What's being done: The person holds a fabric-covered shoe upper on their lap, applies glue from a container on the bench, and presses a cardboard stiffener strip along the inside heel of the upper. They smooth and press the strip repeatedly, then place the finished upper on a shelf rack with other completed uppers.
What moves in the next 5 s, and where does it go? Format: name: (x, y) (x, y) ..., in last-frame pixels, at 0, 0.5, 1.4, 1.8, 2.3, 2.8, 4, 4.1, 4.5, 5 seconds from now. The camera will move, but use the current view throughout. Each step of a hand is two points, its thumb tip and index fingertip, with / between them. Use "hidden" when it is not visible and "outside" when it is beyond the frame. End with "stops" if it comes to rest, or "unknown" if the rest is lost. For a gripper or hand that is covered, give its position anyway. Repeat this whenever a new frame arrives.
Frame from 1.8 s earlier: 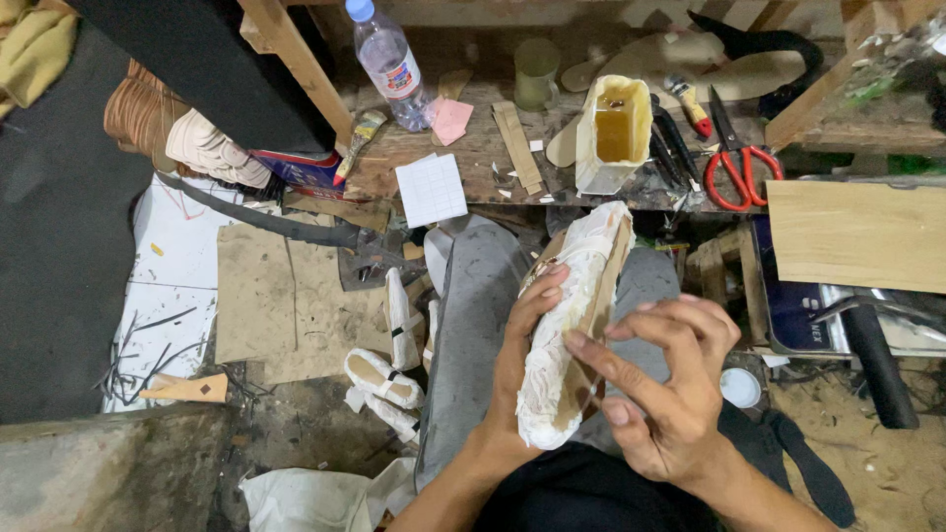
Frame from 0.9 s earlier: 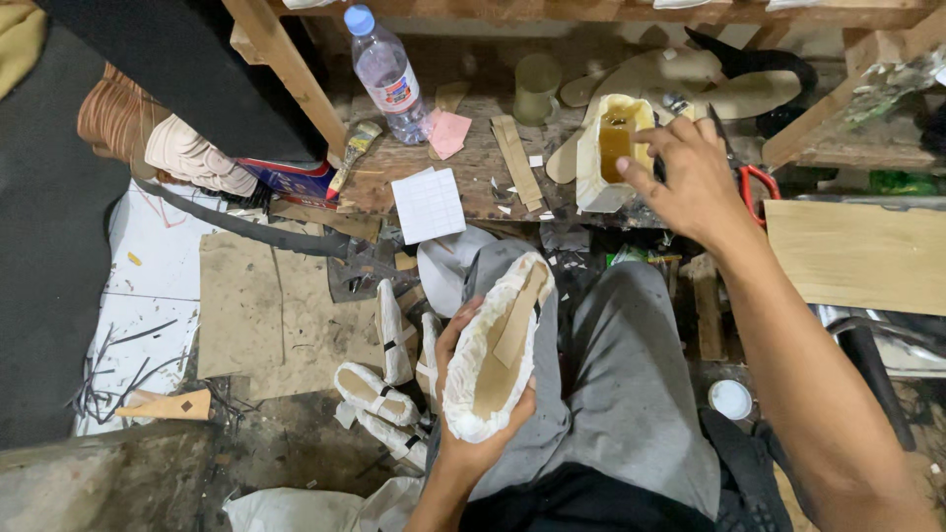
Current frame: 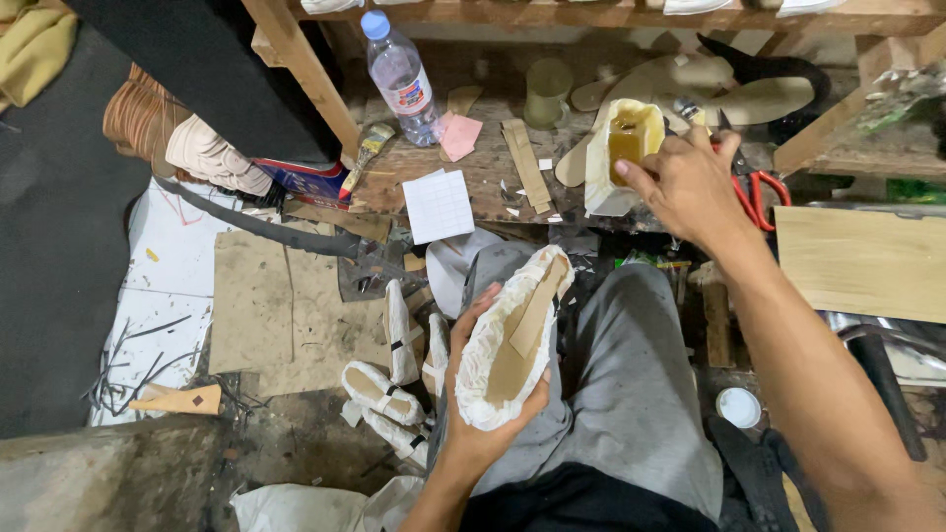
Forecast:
white lace-covered shoe upper: (511, 338) (584, 353) (603, 399) (606, 396) (612, 394) (613, 391) (484, 362) (478, 354) (487, 337) (579, 359)
left hand: (546, 373)/(491, 296) (614, 405)/(563, 319) (642, 464)/(587, 374) (647, 461)/(589, 366) (647, 473)/(595, 364) (640, 454)/(598, 364) (524, 396)/(459, 320) (518, 389)/(450, 319) (532, 374)/(459, 320) (613, 434)/(561, 368)
right hand: (628, 165)/(650, 170) (692, 434)/(629, 357) (667, 491)/(627, 399) (663, 525)/(619, 431) outside/(612, 454) (651, 515)/(609, 458) (598, 180)/(618, 157) (580, 178)/(625, 163) (630, 182)/(635, 209) (696, 490)/(588, 379)

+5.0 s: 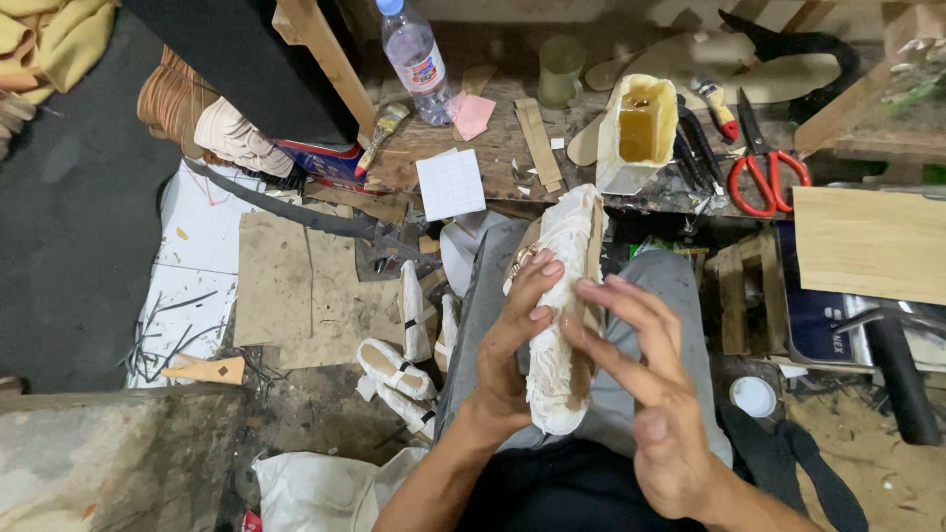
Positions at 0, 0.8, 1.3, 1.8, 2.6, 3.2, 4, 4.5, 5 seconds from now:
white lace-covered shoe upper: (566, 309) (584, 346) (587, 349) (580, 344) (571, 321) (566, 307) (538, 301) (489, 271) (513, 265)
left hand: (599, 385)/(545, 312) (613, 396)/(565, 334) (621, 395)/(572, 331) (616, 390)/(568, 324) (602, 372)/(564, 293) (595, 354)/(558, 275) (573, 344)/(526, 263) (525, 312)/(460, 244) (550, 310)/(490, 241)
right hand: (659, 413)/(572, 326) (649, 452)/(589, 368) (661, 417)/(605, 353) (659, 426)/(597, 357) (633, 386)/(585, 333) (615, 358)/(572, 312) (664, 317)/(592, 326) (608, 134)/(628, 128) (669, 159)/(637, 183)

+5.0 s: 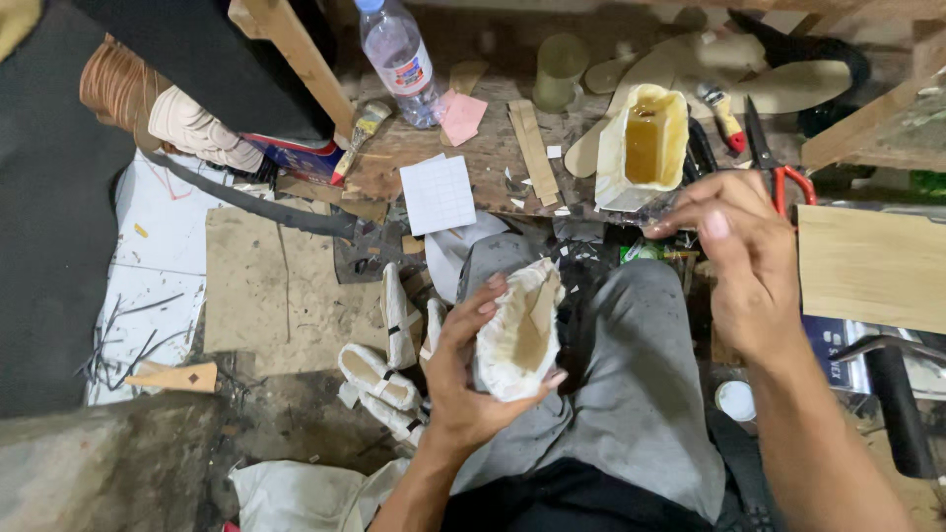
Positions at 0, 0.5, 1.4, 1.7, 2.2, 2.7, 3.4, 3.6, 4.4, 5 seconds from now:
white lace-covered shoe upper: (519, 331) (600, 395) (551, 359) (528, 335) (547, 335) (589, 410) (595, 441) (596, 445) (609, 459) (608, 456)
left hand: (559, 379)/(494, 308) (639, 451)/(594, 394) (585, 407)/(520, 327) (562, 382)/(501, 311) (586, 387)/(531, 320) (618, 457)/(579, 407) (624, 495)/(581, 425) (622, 503)/(582, 423) (635, 515)/(589, 418) (628, 517)/(588, 406)
right hand: (709, 229)/(661, 239) (747, 504)/(626, 406) (831, 198)/(765, 179) (602, 179)/(647, 177) (714, 384)/(622, 333) outside/(614, 440) outside/(615, 475) outside/(620, 476) outside/(623, 488) outside/(618, 485)

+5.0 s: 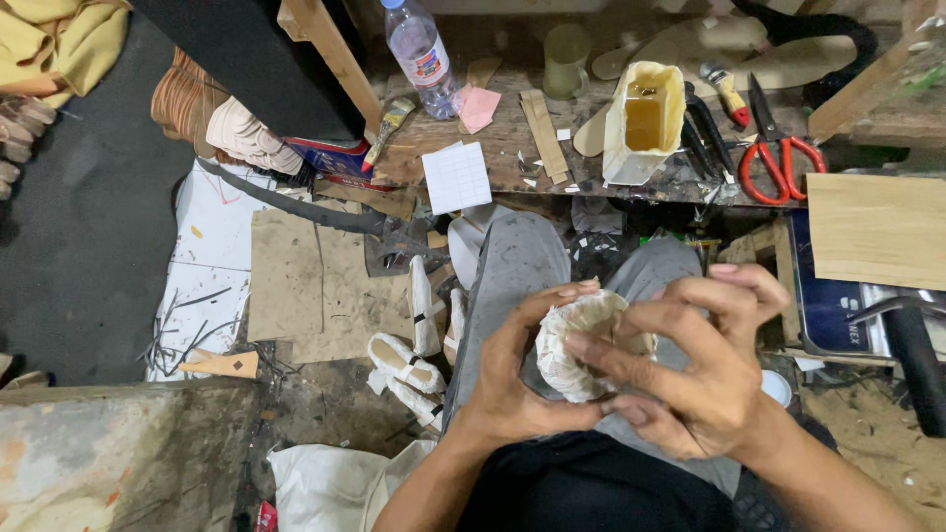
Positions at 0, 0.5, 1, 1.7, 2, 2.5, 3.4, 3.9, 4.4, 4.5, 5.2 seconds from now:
white lace-covered shoe upper: (588, 344) (581, 337) (532, 336) (562, 298) (571, 322) (576, 348) (579, 358) (577, 368) (548, 374) (544, 375) (512, 348)
left hand: (608, 401)/(568, 298) (594, 393)/(563, 286) (469, 324)/(511, 254) (581, 349)/(537, 244) (596, 380)/(546, 266) (594, 396)/(550, 273) (593, 394)/(557, 264) (562, 375)/(550, 273) (497, 358)/(536, 275) (495, 355)/(533, 273) (457, 303)/(513, 285)
right hand: (611, 404)/(585, 343) (610, 424)/(587, 367) (605, 141)/(642, 129) (692, 300)/(589, 264) (702, 341)/(591, 286) (641, 423)/(585, 324) (631, 389)/(587, 305) (652, 420)/(616, 337) (716, 346)/(659, 255) (687, 347)/(632, 262) (631, 137)/(661, 94)

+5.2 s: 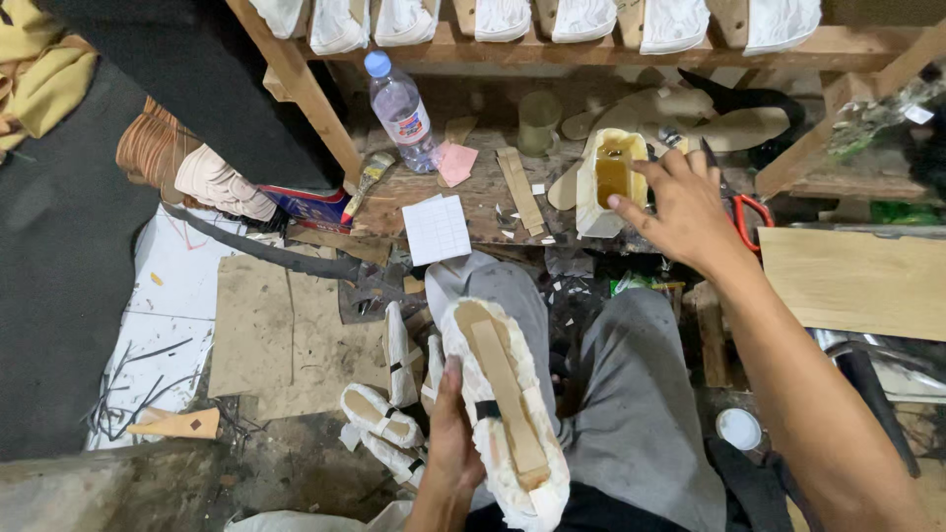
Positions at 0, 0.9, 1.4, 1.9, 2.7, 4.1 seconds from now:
white lace-covered shoe upper: (504, 409) (550, 385) (577, 418) (583, 443) (577, 431) (553, 388)
left hand: (448, 365)/(502, 343) (552, 419)/(517, 329) (589, 463)/(553, 359) (586, 487)/(555, 371) (573, 475)/(549, 360) (542, 432)/(529, 345)
right hand: (608, 203)/(632, 164) (647, 218)/(619, 239) (725, 404)/(609, 330) (702, 456)/(612, 355) (633, 432)/(597, 349) (732, 307)/(597, 297)

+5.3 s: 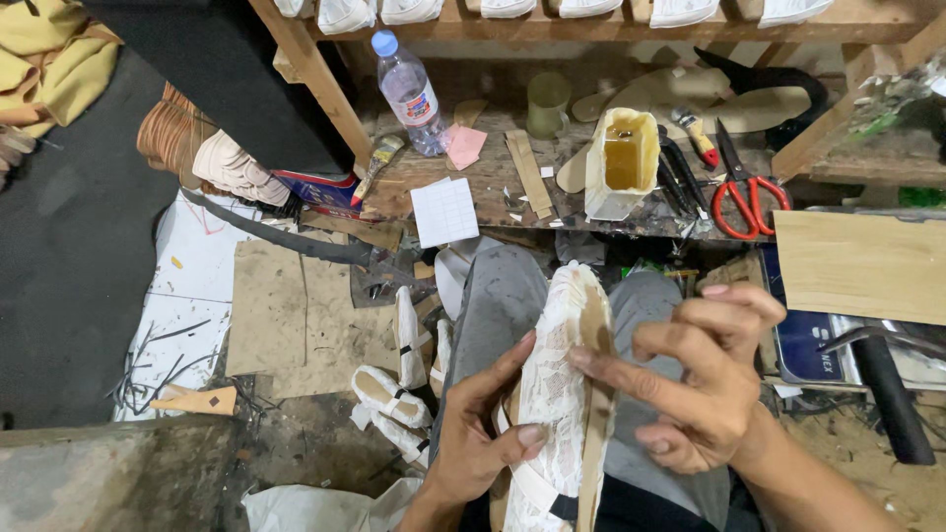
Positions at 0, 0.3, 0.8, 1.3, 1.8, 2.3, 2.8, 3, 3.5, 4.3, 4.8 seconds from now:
white lace-covered shoe upper: (563, 399) (547, 387) (509, 362) (532, 347) (551, 381) (554, 398) (550, 393) (544, 383) (506, 366) (546, 364) (550, 392)
left hand: (540, 432)/(531, 341) (513, 390)/(516, 319) (468, 351)/(478, 308) (505, 357)/(501, 301) (529, 395)/(523, 323) (520, 400)/(525, 327) (520, 396)/(526, 325) (508, 373)/(522, 319) (459, 345)/(490, 317) (516, 346)/(524, 300) (518, 375)/(526, 318)
right hand: (632, 437)/(586, 348) (650, 392)/(595, 340) (584, 185)/(629, 188) (667, 268)/(580, 261) (685, 384)/(581, 328) (647, 434)/(575, 352) (615, 384)/(569, 329) (605, 408)/(572, 354) (588, 179)/(623, 183) (664, 316)/(575, 294) (640, 424)/(575, 340)

